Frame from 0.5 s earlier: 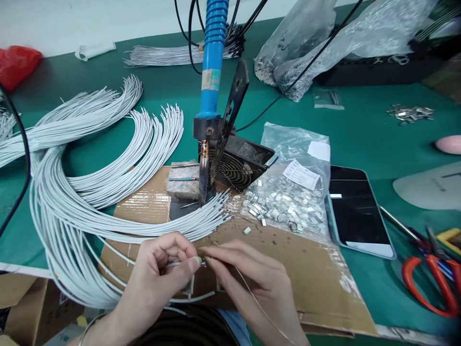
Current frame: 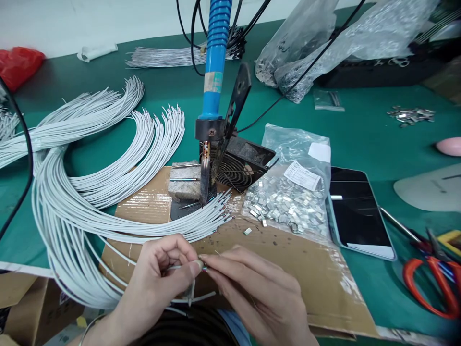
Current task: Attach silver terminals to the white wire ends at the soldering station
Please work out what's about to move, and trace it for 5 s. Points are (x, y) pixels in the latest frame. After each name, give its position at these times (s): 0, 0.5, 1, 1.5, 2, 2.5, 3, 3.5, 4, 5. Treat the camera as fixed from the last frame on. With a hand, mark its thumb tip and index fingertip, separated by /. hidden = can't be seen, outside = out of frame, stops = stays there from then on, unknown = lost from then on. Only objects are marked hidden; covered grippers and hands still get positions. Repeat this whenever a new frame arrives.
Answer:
white wire: (175, 267) (178, 270) (177, 265) (176, 265) (177, 267) (177, 263) (178, 263) (178, 263) (180, 262) (182, 256)
small silver terminal: (204, 266) (207, 270) (206, 261) (205, 260) (206, 261) (204, 261) (205, 264) (206, 262) (209, 260) (210, 254)
thin solder wire: (262, 303) (265, 303) (268, 303) (270, 305) (268, 302) (264, 297) (259, 309) (275, 302) (267, 294) (263, 288)
left hand: (203, 256)/(194, 272) (212, 271)/(196, 274) (211, 260)/(197, 266) (211, 261)/(197, 265) (205, 258)/(197, 266) (199, 253)/(196, 265) (199, 254)/(196, 267) (199, 252)/(196, 266) (202, 256)/(201, 268) (205, 252)/(204, 262)
right hand: (212, 269)/(198, 261) (225, 268)/(210, 270) (215, 267)/(205, 261) (217, 264)/(209, 261) (218, 264)/(210, 261) (215, 259)/(209, 261) (216, 268)/(209, 264) (233, 260)/(226, 259) (213, 253)/(212, 261) (218, 246)/(209, 247)

